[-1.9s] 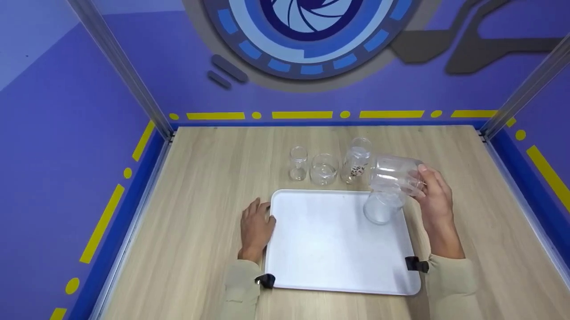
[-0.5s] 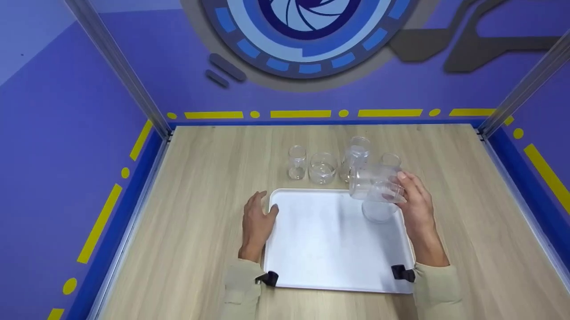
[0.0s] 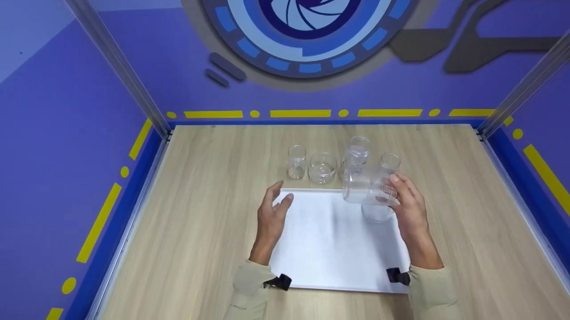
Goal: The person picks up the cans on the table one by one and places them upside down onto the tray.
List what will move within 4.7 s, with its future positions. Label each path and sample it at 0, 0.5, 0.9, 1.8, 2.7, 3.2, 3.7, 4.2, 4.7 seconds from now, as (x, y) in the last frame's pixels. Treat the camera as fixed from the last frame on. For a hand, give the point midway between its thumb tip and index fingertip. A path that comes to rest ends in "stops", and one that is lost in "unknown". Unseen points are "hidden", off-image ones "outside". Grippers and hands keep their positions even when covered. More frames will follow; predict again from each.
wide clear plastic can: (370, 187) (365, 188) (360, 190) (355, 192) (348, 196) (345, 197) (334, 194) (323, 192) (315, 189)
left hand: (290, 191) (304, 190) (313, 189) (327, 190) (331, 190) (330, 191) (319, 188) (312, 186) (307, 184)
right hand: (393, 179) (388, 180) (381, 183) (376, 185) (370, 189) (369, 190) (380, 189) (398, 189) (403, 190)

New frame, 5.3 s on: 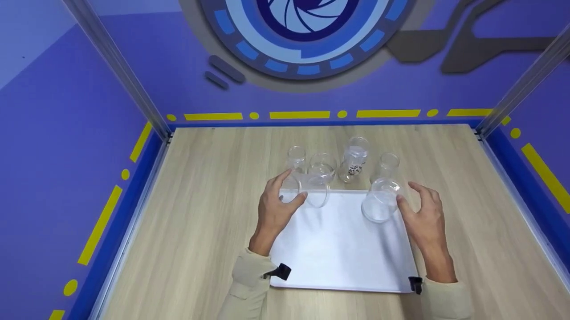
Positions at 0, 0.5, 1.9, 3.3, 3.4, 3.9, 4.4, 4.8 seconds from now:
wide clear plastic can: (305, 188) (301, 192) (291, 198) stops
left hand: (301, 184) (299, 187) (295, 189) (292, 193) (293, 193) (295, 192) stops
right hand: (407, 194) (411, 201) (407, 213) (404, 218) stops

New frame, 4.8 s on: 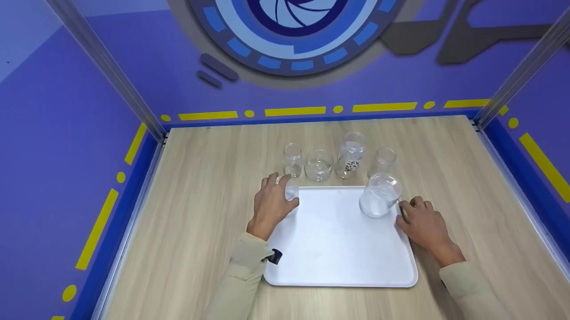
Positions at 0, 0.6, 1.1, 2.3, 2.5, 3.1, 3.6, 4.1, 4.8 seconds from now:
left hand: (296, 189) (296, 186) (297, 168) (303, 149) (304, 149) (301, 151) (302, 151) (300, 151) (294, 150)

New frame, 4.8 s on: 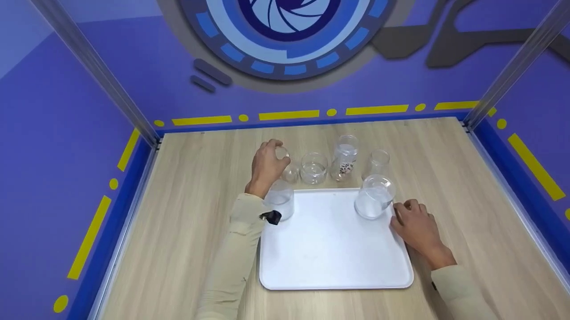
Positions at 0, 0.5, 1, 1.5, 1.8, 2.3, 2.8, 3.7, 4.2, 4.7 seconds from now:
tall narrow clear plastic can: (286, 164) (285, 163) (291, 163) (299, 168) (301, 174) (304, 180) (303, 180) (305, 182) (312, 186) (317, 190)
left hand: (288, 154) (284, 155) (283, 157) (283, 164) (283, 170) (285, 178) (284, 179) (286, 181) (291, 183) (295, 185)

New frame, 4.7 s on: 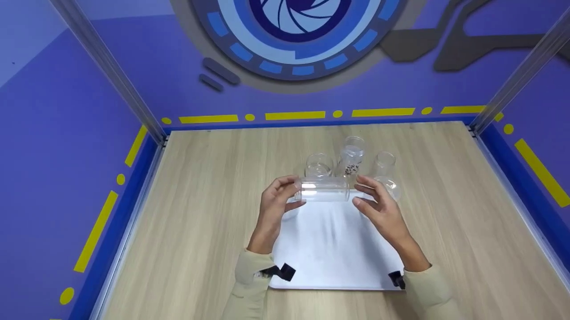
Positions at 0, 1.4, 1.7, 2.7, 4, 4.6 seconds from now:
tall narrow clear plastic can: (322, 189) (331, 195) (336, 195) (355, 200) (368, 213) (374, 217)
left hand: (301, 185) (309, 188) (303, 185) (261, 181) (269, 207) (271, 211)
right hand: (360, 192) (352, 196) (358, 196) (371, 201) (376, 212) (381, 216)

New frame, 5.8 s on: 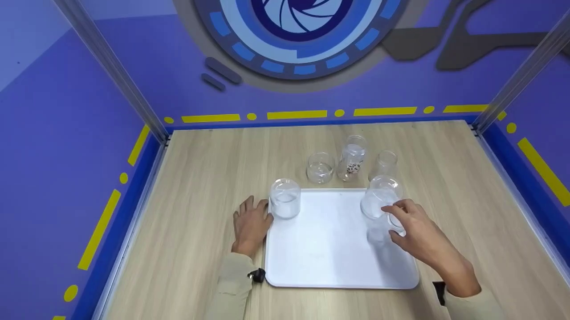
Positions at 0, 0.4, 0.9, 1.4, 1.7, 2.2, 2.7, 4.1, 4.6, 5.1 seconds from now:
right hand: (389, 225) (389, 230) (388, 231) (384, 228) (384, 223) (388, 208) (391, 198) (399, 177) (398, 168) (395, 162)

